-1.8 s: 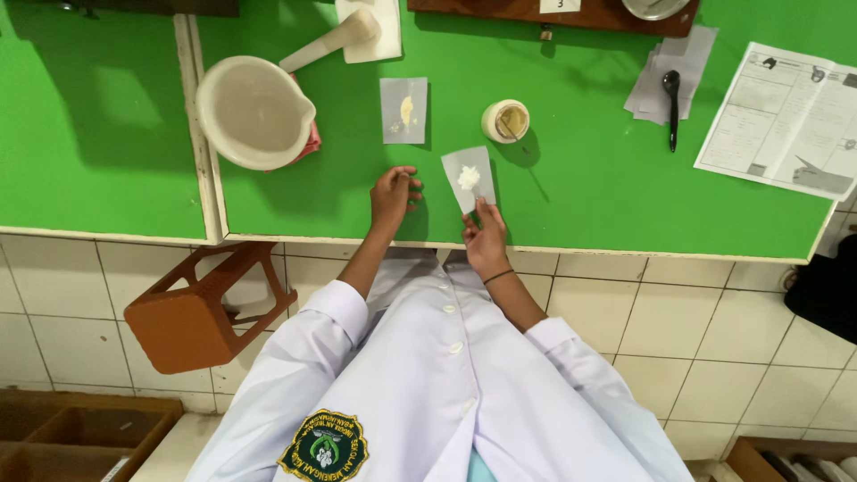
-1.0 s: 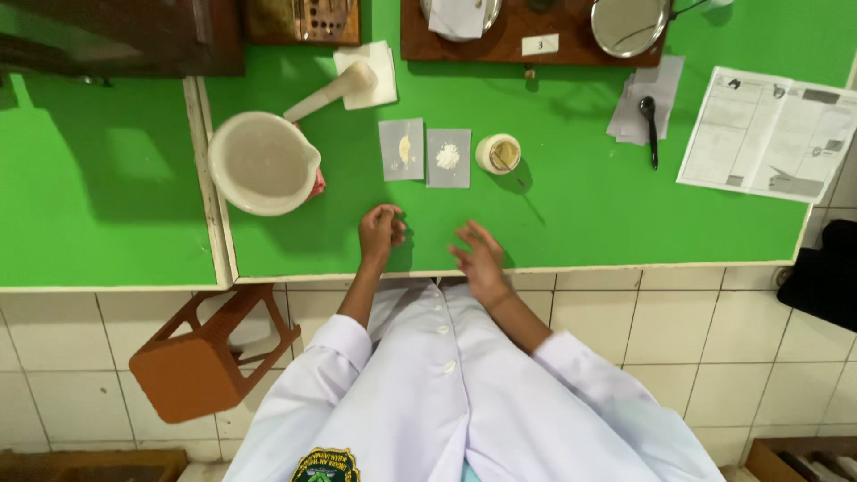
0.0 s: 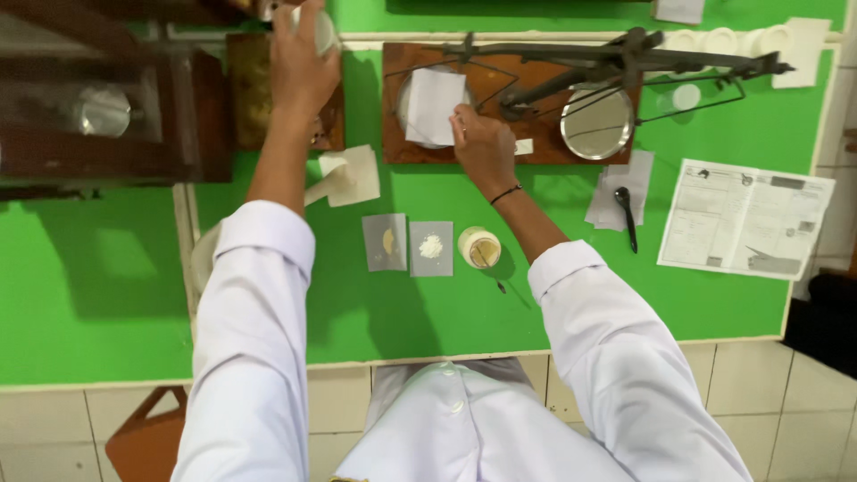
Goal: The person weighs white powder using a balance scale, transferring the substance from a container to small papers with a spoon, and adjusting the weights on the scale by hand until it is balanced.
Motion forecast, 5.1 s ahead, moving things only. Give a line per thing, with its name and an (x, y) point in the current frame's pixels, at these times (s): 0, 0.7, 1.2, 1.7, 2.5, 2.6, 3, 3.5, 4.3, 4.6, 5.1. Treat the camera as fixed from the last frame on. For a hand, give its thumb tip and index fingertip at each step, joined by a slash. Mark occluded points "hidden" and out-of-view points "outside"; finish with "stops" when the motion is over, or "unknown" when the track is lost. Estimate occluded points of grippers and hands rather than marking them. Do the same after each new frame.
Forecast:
clear plastic jar of small weights: (321, 37) (502, 389) (519, 392) (528, 396) (558, 472) (556, 473) (521, 462) (536, 460) (435, 407) (347, 257) (324, 42)
white lid of the clear jar: (316, 28) (486, 410) (505, 415) (508, 464) outside (518, 481) (489, 481) (528, 448) (427, 421) (343, 252) (325, 30)
left hand: (330, 47)/(322, 1) (497, 419)/(502, 373) (525, 403)/(498, 376) (517, 453)/(530, 411) outside/(546, 441) outside/(540, 435) (521, 477)/(492, 418) (539, 430)/(520, 404) (441, 440)/(451, 409) (364, 262)/(361, 222) (339, 48)/outside
right hand: (454, 118)/(457, 117) (519, 344)/(514, 331) (542, 345)/(542, 339) (528, 347)/(520, 351) outside/(601, 471) outside/(572, 434) (511, 463)/(516, 410) (513, 455)/(528, 433) (441, 413)/(438, 357) (443, 353)/(453, 318) (489, 384)/(495, 360)

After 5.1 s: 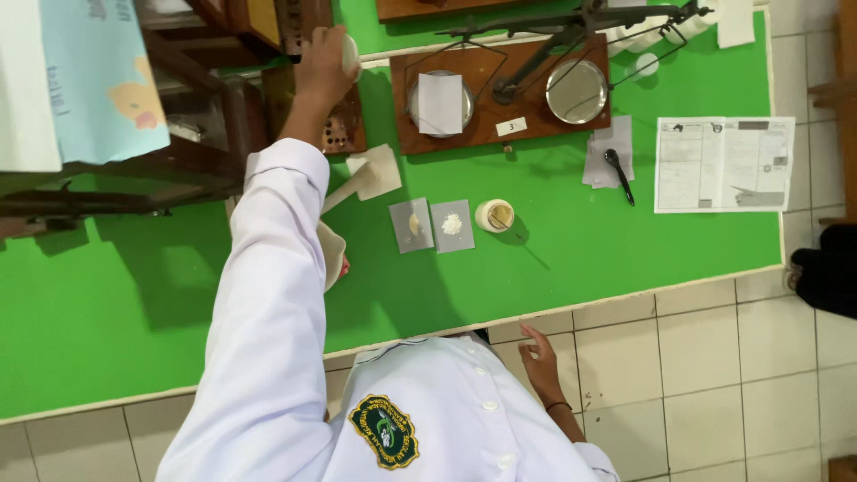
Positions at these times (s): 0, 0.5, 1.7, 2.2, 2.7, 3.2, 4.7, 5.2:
white lid of the clear jar: (345, 52) (329, 43) (329, 43) (329, 43) (329, 43) (329, 43) (329, 43) hidden
printed worksheet: (723, 165) (723, 165) (712, 187) (708, 184) stops
left hand: (356, 66)/(343, 30) (334, 84)/(318, 44) (597, 255)/(606, 241) (594, 255)/(603, 238) (596, 257)/(605, 241) (481, 247)/(454, 225) (531, 226)/(530, 207) (525, 228)/(531, 207)
right hand: (521, 345)/(522, 324) (609, 329)/(598, 330) (667, 228)/(676, 206) (665, 222)/(669, 201) (663, 224)/(669, 204) (530, 240)/(538, 196) outside (684, 226)/(688, 208)

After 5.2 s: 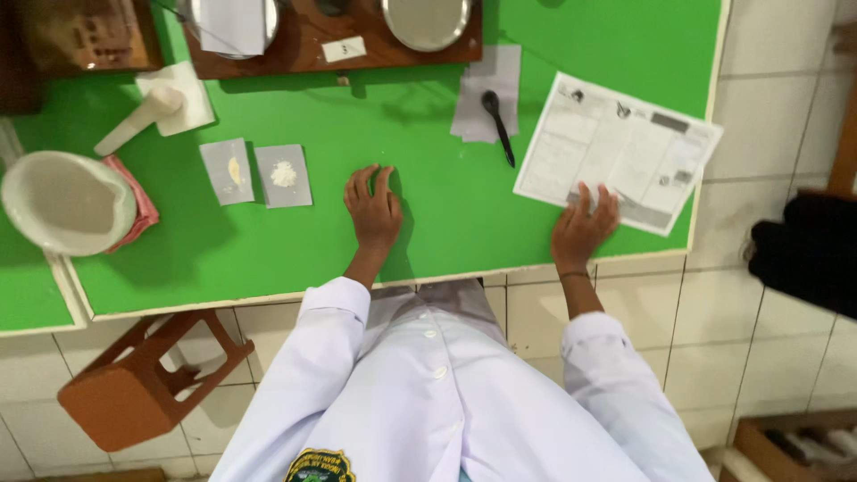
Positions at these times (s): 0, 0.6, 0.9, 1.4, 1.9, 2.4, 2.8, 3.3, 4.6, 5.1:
left hand: (385, 192)/(389, 167) (406, 199)/(414, 177) (407, 197)/(415, 177) (408, 197)/(415, 177) (414, 199)/(418, 180) (414, 200)/(418, 181) (416, 201)/(419, 181) (415, 201)/(419, 182) (416, 202)/(418, 181) (482, 125)/(502, 114)
right hand: (573, 204)/(581, 183) (581, 211)/(590, 192) (580, 214)/(593, 194) (581, 213)/(593, 193) (583, 216)/(596, 193) (551, 200)/(557, 177) stops

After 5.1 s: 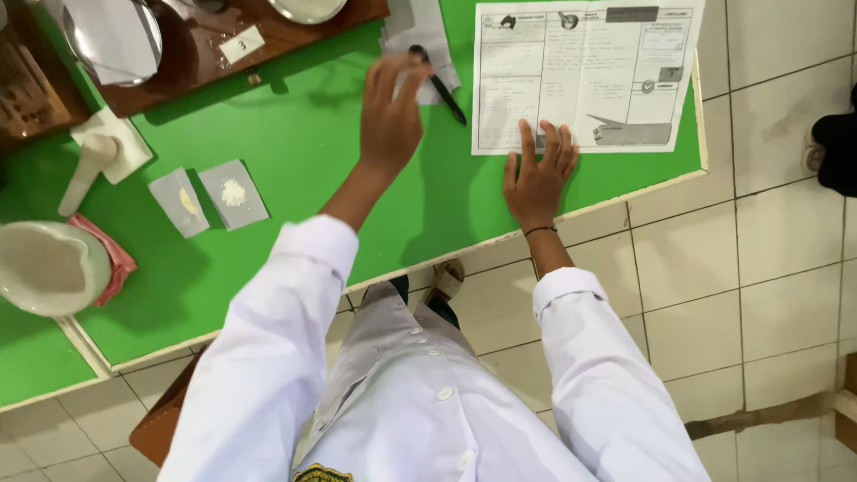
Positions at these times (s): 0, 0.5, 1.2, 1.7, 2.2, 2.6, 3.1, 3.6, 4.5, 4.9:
white plastic powder bottle: hidden hidden (489, 61) (469, 113) (484, 140) (482, 143) (474, 129) (433, 186) (411, 216) (405, 206)
white bottle cap: hidden hidden (484, 71) (465, 116) (478, 142) (477, 145) (478, 133) (453, 185) (377, 217) (336, 220)
left hand: (408, 85)/(427, 67) outside (476, 88)/(500, 37) (460, 139)/(480, 97) (482, 159)/(494, 123) (486, 158)/(492, 119) (474, 146)/(477, 104) (430, 206)/(439, 164) (391, 229)/(371, 199) (323, 221)/(317, 207)
right hand: (515, 154)/(522, 122) (512, 155)/(517, 124) (522, 168)/(531, 138) (516, 171)/(527, 134) (497, 185)/(495, 156) (499, 187)/(500, 155) (508, 178)/(511, 147) (477, 176)/(448, 160) (413, 231)/(400, 197) (406, 228)/(400, 186)

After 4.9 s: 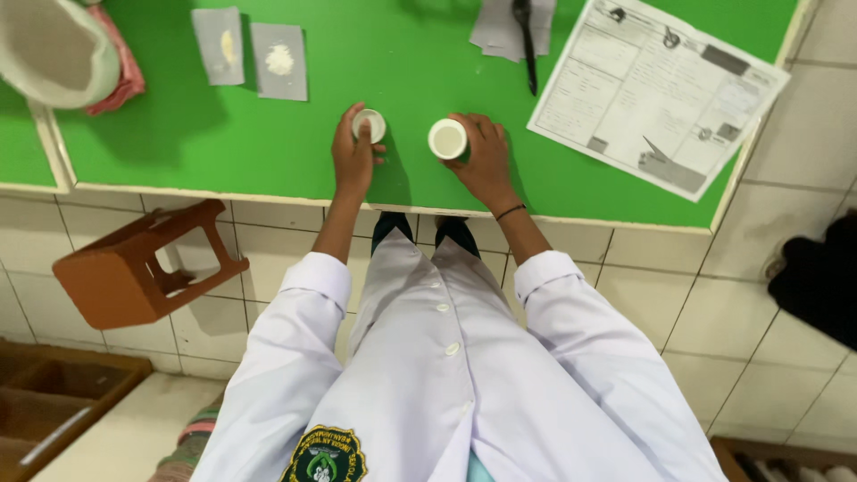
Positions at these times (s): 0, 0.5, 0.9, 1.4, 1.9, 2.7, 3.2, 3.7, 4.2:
white plastic powder bottle: (449, 139) (426, 111) stops
black spoon: (528, 43) (528, 43) (536, 34) (546, 36) (578, 2) (492, 29) (460, 25) (485, 150) (527, 164)
blank weighing paper: hidden hidden hidden (526, 9) (532, 6) (411, 35) (432, 26) (457, 161) (245, 259)
left hand: (362, 119)/(360, 104) (356, 154)/(348, 108) (340, 153)/(349, 106) (327, 143)/(344, 105) (351, 173)/(353, 141) (354, 160)/(359, 135) (357, 168)/(363, 143) (450, 172)/(452, 160) (242, 256)/(250, 245)
right hand: (439, 162)/(453, 117) (451, 121)/(449, 81) (541, 35)/(568, 19) (539, 51)/(544, 46) (553, 8)/(566, 9) (477, 31)/(488, 31) (451, 39)/(463, 40) (471, 172)/(479, 161) (513, 171)/(511, 163)

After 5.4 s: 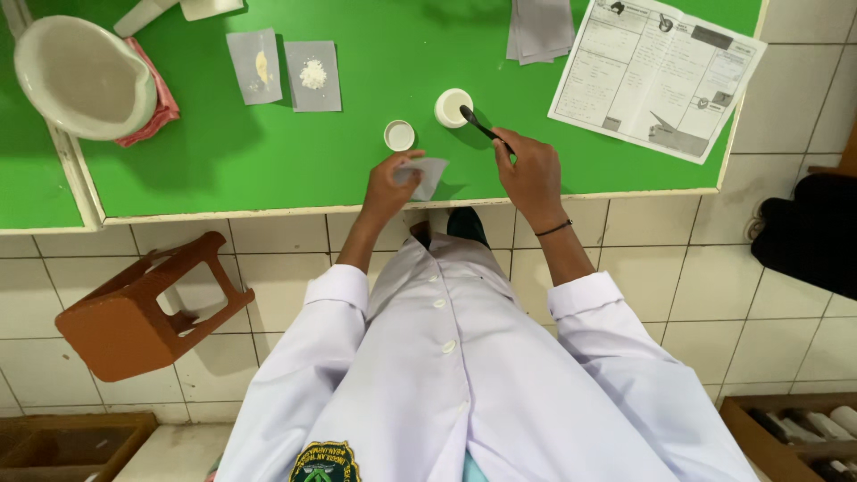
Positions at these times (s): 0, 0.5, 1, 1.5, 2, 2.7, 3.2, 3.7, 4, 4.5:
black spoon: (483, 129) (461, 115) (460, 113) (465, 112) (468, 109) (480, 111) (469, 116) stops
blank weighing paper: (423, 175) (455, 149) (455, 143) (456, 144) (453, 145) (429, 149) (423, 175) stops
left hand: (423, 176)/(419, 173) (459, 144)/(466, 140) (456, 138)/(464, 131) (456, 137)/(462, 132) (449, 140)/(451, 128) (428, 143)/(424, 134) (425, 172)/(419, 167) (428, 167)/(421, 163) (430, 167)/(424, 163) (433, 169)/(425, 169)
right hand: (498, 142)/(492, 129) (465, 120)/(464, 119) (464, 115)/(462, 114) (466, 105)/(458, 106) (471, 103)/(463, 105) (488, 112)/(484, 110) (466, 115)/(465, 114) (555, 134)/(558, 122) (571, 144)/(594, 117) (581, 147)/(589, 122)

